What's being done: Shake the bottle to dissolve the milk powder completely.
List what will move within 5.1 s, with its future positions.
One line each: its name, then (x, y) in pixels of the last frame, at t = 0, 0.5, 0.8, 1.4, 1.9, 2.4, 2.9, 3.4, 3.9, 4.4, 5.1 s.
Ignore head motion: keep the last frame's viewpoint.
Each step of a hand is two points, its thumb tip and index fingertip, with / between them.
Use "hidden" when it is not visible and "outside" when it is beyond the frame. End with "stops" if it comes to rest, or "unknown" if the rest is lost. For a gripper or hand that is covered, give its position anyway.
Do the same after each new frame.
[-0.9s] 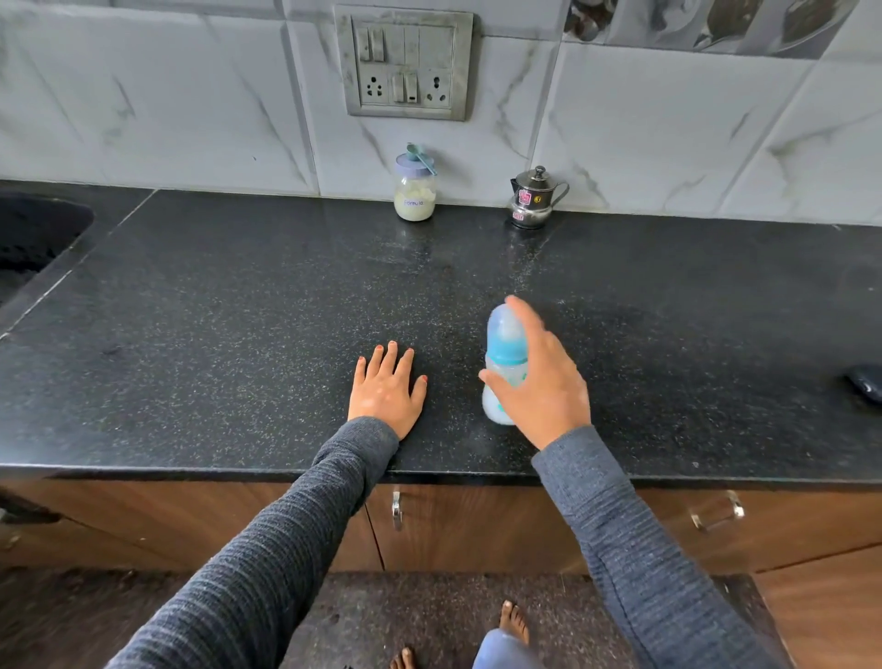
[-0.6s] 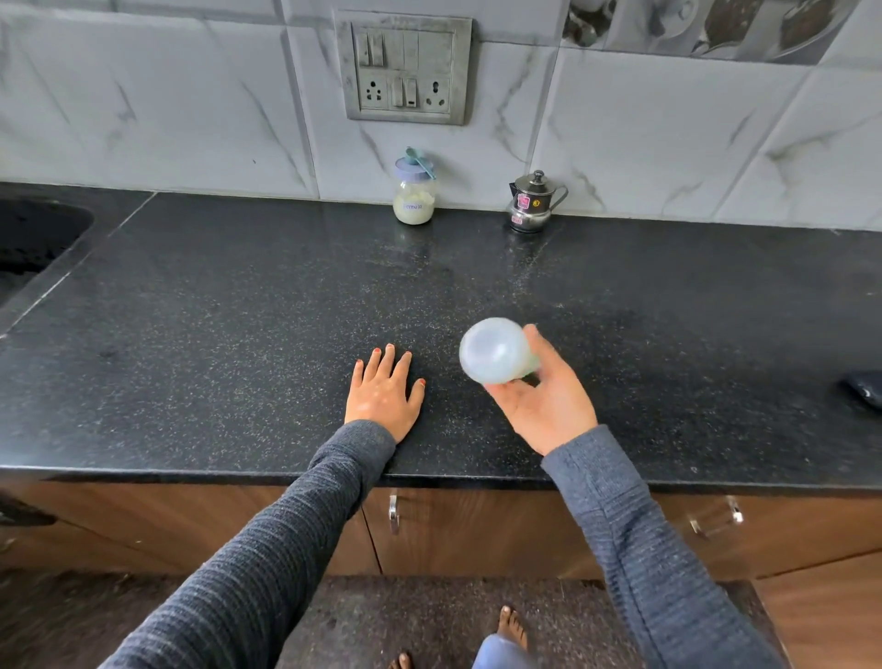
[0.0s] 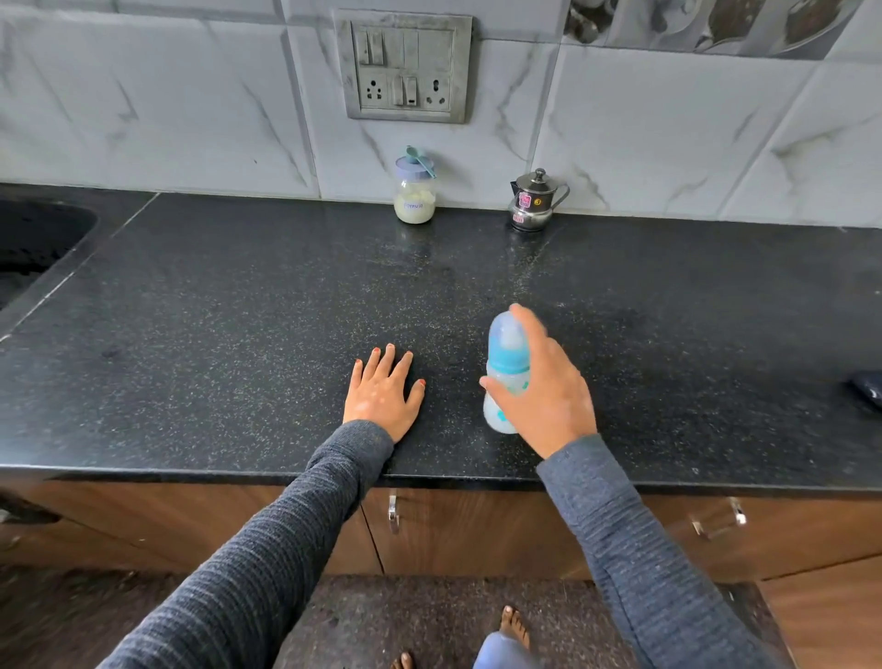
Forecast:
baby bottle with blue collar and clear cap: (506, 374) (505, 368) (496, 370) (502, 373) (486, 346) (503, 333) (488, 341) (496, 342) (492, 361) (489, 367) (498, 340)
right hand: (485, 358)/(530, 293) (484, 367)/(524, 299) (510, 337)/(521, 327) (510, 340)/(517, 342) (475, 352)/(529, 295) (516, 328)/(508, 324) (504, 335)/(500, 327) (515, 330)/(502, 335) (499, 343)/(522, 329) (475, 370)/(513, 301) (513, 333)/(503, 333)

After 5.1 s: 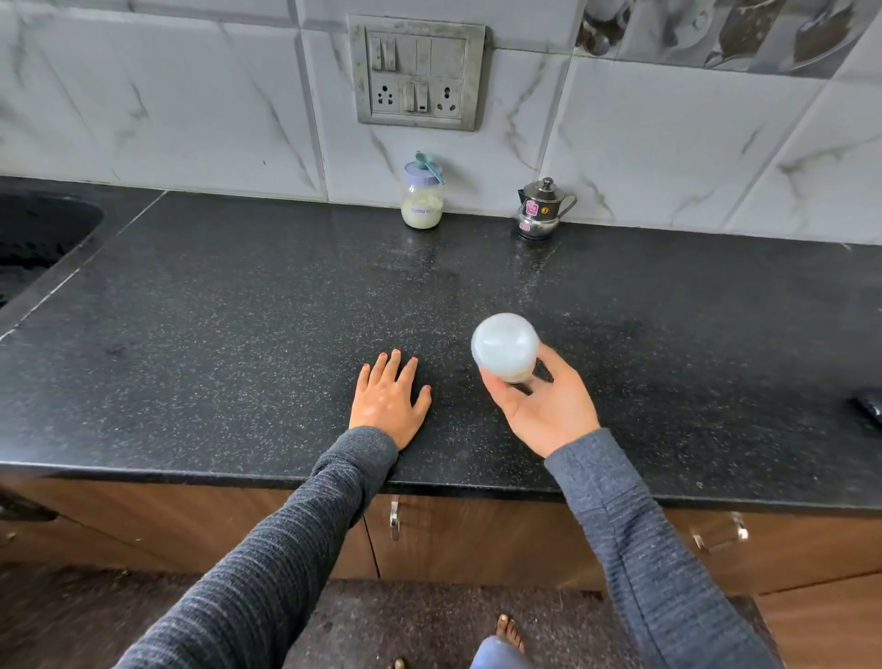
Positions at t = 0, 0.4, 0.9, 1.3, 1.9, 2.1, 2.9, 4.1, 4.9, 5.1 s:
baby bottle with blue collar and clear cap: (506, 349) (503, 364) (493, 371) (498, 354) (498, 355) (493, 353) (475, 357) (472, 261) (492, 196) (486, 197)
left hand: (427, 383)/(411, 351) (427, 384)/(410, 352) (424, 384)/(412, 355) (472, 369)/(479, 344) (435, 387)/(426, 351) (434, 390)/(424, 354) (434, 388)/(421, 352) (469, 282)/(462, 249) (488, 204)/(479, 188) (482, 205)/(471, 189)
right hand: (522, 342)/(511, 342) (496, 356)/(542, 309) (481, 375)/(521, 308) (512, 364)/(505, 299) (484, 350)/(525, 286) (511, 332)/(520, 326) (486, 331)/(505, 319) (481, 271)/(486, 257) (499, 199)/(503, 189) (494, 199)/(498, 188)

